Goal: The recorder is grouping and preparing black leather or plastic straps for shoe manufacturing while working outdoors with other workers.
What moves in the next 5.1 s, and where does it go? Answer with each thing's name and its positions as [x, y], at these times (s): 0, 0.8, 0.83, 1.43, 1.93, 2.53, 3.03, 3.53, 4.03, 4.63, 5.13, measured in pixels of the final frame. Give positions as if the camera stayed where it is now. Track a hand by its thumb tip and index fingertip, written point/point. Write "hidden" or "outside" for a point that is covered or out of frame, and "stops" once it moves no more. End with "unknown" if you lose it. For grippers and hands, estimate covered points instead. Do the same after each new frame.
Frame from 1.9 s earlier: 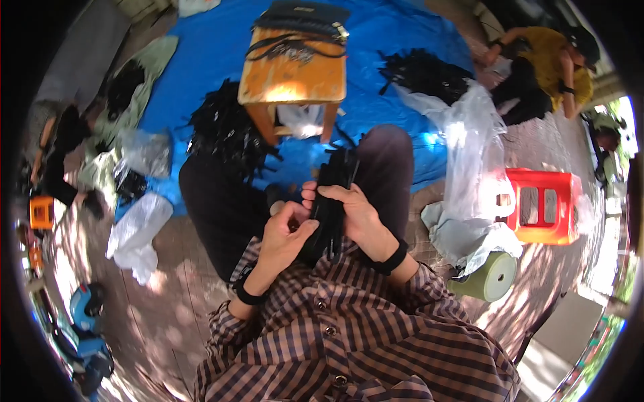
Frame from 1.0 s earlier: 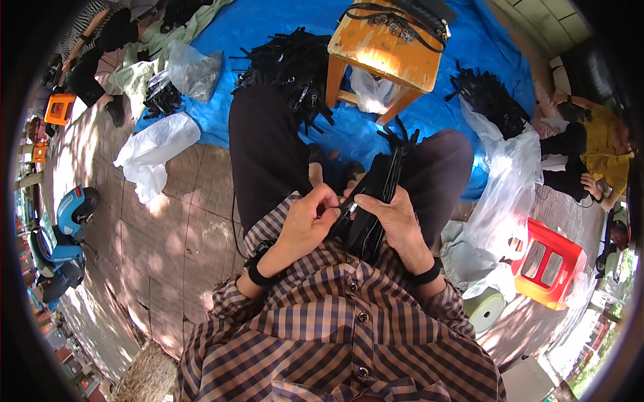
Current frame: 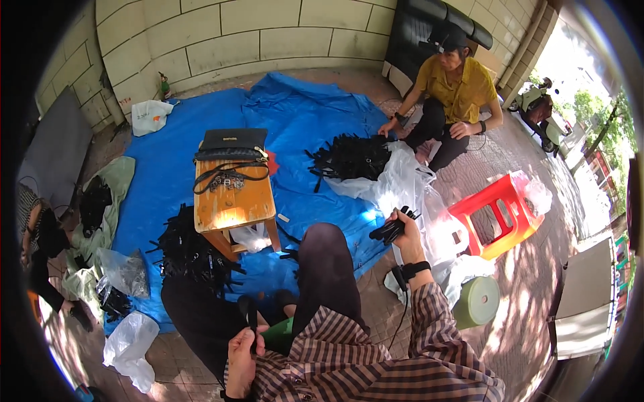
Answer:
bundle of black straps: [394, 226] [264, 183] [262, 182] [252, 179] [254, 237] [277, 310] [276, 317] [281, 302] [282, 315] stops
single black strap: [253, 327] [257, 325] [257, 324] [262, 324] [234, 320] [230, 321] [266, 326] [260, 329] [268, 340] [265, 335] [262, 339]
small metal ring: hidden hidden hidden hidden hidden [247, 323] [255, 320] [264, 317] [271, 332] [268, 328] [266, 330]
left hand: [250, 330]/[262, 328] [261, 335]/[266, 329] [261, 335]/[266, 328] [265, 333]/[267, 316] [243, 327]/[246, 318] [247, 327]/[245, 325] [258, 331]/[253, 329] [254, 337]/[259, 328] [265, 344]/[267, 333] [264, 338]/[263, 331] [267, 341]/[259, 340]
right hand: [395, 210]/[392, 210] [246, 186]/[249, 181] [245, 182]/[247, 174] [240, 180]/[243, 162] [235, 242]/[240, 243] [259, 316]/[260, 312] [259, 321]/[260, 321] [264, 312]/[266, 305] [266, 325]/[269, 322] stops

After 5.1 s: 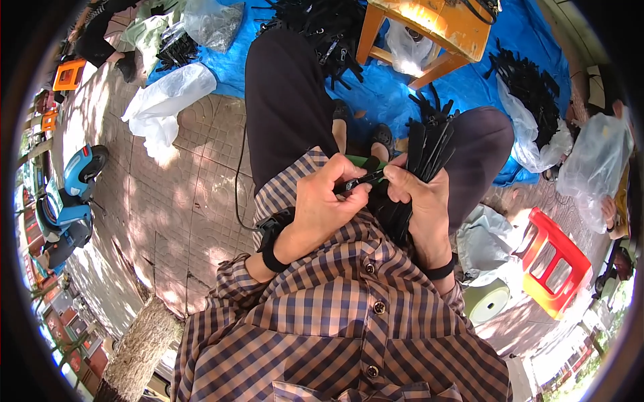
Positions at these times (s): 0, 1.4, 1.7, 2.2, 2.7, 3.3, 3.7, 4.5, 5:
bundle of black straps: [417, 176] [414, 180] [412, 175] [410, 179] [404, 180] [408, 178] [411, 180] [406, 185] [406, 190]
single black strap: [362, 181] [368, 186] [355, 192] [373, 196] [364, 214] [369, 210] [364, 191] stops
small metal ring: [380, 176] hidden [369, 186] [373, 191] [368, 196] [369, 194] [361, 179] [361, 183] [361, 185]
left hand: [362, 184]/[354, 177] [378, 193]/[374, 184] [368, 193]/[359, 183] [363, 190]/[364, 184] [359, 190]/[372, 186] [362, 196]/[364, 194] [355, 186]/[357, 170] [354, 197]/[352, 186] [363, 202]/[354, 175]
right hand: [390, 168]/[396, 167] [390, 181]/[394, 167] [378, 171]/[383, 157] [381, 171]/[384, 160] [369, 173]/[378, 176] [373, 173]/[378, 170] [375, 182]/[383, 171] [370, 192]/[376, 169] [372, 191]/[383, 164]

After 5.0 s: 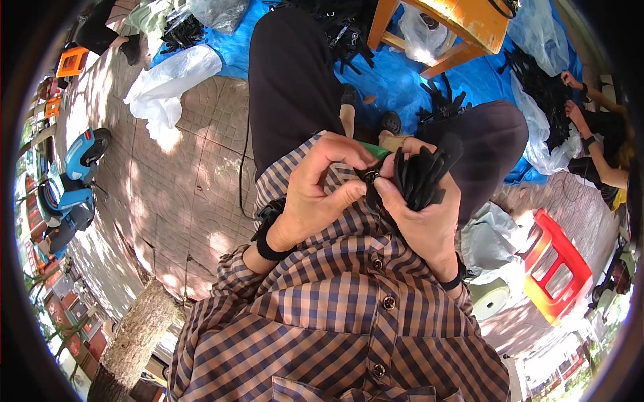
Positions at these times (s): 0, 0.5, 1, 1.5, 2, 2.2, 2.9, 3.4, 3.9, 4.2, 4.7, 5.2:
bundle of black straps: [418, 183] [433, 167] [432, 197] [430, 165] [424, 158] [426, 158] [422, 161] [428, 167] [435, 179] [433, 171] [428, 163] [433, 164]
single black strap: [370, 185] [379, 156] [376, 164] [379, 166] [371, 185] [374, 169] [377, 173] [362, 179] [353, 183] [354, 180] [371, 166] [363, 166]
small metal ring: [369, 175] [371, 164] [371, 164] [376, 165] [380, 174] [376, 170] [371, 181] [374, 186] [369, 181] [373, 177] [371, 168] [377, 161]
left hand: [371, 193]/[363, 163] [372, 173]/[373, 151] [366, 175]/[366, 148] [372, 170]/[372, 155] [372, 172]/[374, 164] [369, 173]/[370, 156] [365, 181]/[364, 172] [364, 184]/[371, 179] [366, 183]/[369, 178] [368, 178]/[365, 169] [369, 170]/[367, 164] [357, 153]/[364, 155]
right hand: [381, 182]/[394, 153] [393, 159]/[398, 153] [385, 184]/[405, 173] [397, 151]/[400, 146] [389, 149]/[396, 145] [394, 145]/[393, 142] [391, 159]/[390, 141] [396, 161]/[399, 151] [388, 173]/[400, 168] [385, 169]/[392, 166] [389, 155]/[390, 155] [393, 152]/[393, 153]

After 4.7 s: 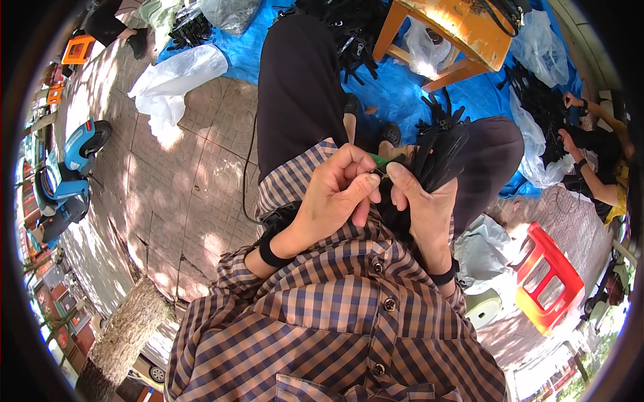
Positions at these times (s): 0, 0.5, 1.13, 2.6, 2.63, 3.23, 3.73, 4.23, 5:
bundle of black straps: [431, 173] [435, 174] [410, 171] [436, 167] [434, 169] [437, 157] [506, 167] [445, 165] [432, 173]
single black strap: [376, 173] [369, 173] [366, 148] [392, 161] [391, 162] [396, 159] [358, 150] [392, 148] [393, 156]
small metal ring: [376, 175] [383, 169] [364, 158] [386, 173] [386, 175] [390, 175] [352, 164] [382, 167] [381, 168]
left hand: [375, 177]/[373, 172] [364, 160]/[370, 162] [362, 165]/[357, 151] [379, 185]/[393, 184] [382, 184]/[395, 184] [386, 179]/[393, 193] [355, 170]/[369, 172] [378, 170]/[388, 170] [375, 171]/[384, 163]
right hand: [394, 163]/[395, 164] [398, 161]/[399, 162] [372, 179]/[387, 158] [407, 155]/[405, 150] [405, 156]/[403, 149] [407, 146]/[409, 141] [534, 144]/[529, 134] [411, 159]/[411, 149] [389, 175]/[397, 174]

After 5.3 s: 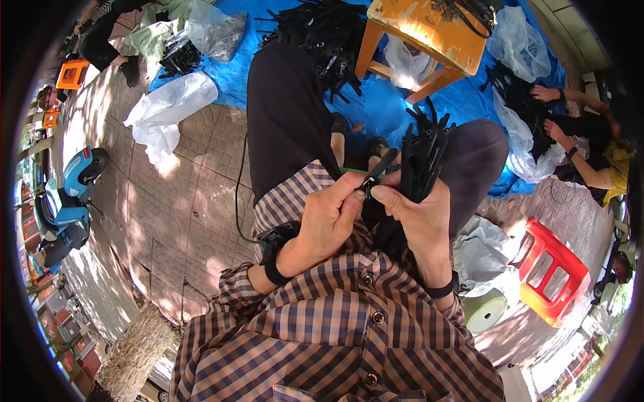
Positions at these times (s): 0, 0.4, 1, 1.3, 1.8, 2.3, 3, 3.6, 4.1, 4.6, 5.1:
bundle of black straps: [415, 183] [411, 183] [418, 184] [415, 175] [408, 166] [418, 153] [395, 181] [465, 59] [397, 106] [487, 52] [473, 46]
single black strap: [375, 173] [372, 174] [373, 192] [369, 175] [304, 119] hidden hidden hidden hidden hidden hidden
small metal ring: [367, 188] [365, 187] [374, 192] [362, 180] [301, 124] hidden hidden hidden hidden hidden hidden
single black strap: hidden hidden hidden hidden hidden hidden [372, 162] [353, 120] [363, 135] [353, 101] [349, 126]
left hand: [363, 193]/[368, 182] [372, 198]/[366, 184] [366, 193]/[374, 194] [359, 179]/[372, 188] [302, 129]/[316, 135] [363, 46]/[366, 39] [370, 163]/[381, 155] [351, 104]/[353, 95] [363, 122]/[365, 124] [346, 113]/[351, 85] [349, 123]/[355, 111]
right hand: [375, 189]/[386, 185] [374, 189]/[382, 181] [383, 177]/[398, 163] [390, 164]/[391, 165] [393, 148]/[390, 148] [413, 126]/[404, 120] [392, 146]/[378, 150] [442, 34]/[441, 46] [370, 111]/[376, 117] [470, 30]/[469, 35] [458, 26]/[463, 17]

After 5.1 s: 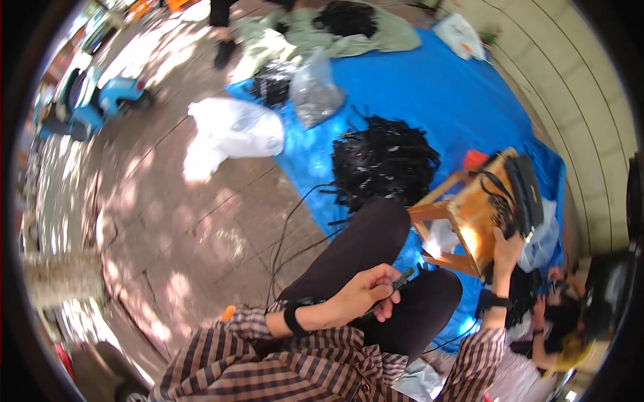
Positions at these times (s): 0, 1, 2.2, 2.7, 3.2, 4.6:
bundle of black straps: [500, 249] [379, 321] [384, 323] [388, 322] [397, 320] [389, 334]
white plastic bag: [231, 133] [229, 131] [289, 160] [272, 159] [279, 160] [335, 197]
left hand: [392, 289]/[400, 280] [218, 157]/[193, 146] [258, 172]/[235, 177] [245, 164]/[251, 173] [269, 156]/[272, 159] [334, 253]/[339, 257]
right hand: [499, 230]/[508, 222] [381, 301]/[388, 295] [395, 304]/[400, 301] [392, 305]/[398, 301] [399, 305]/[399, 303] [400, 315]/[403, 313]

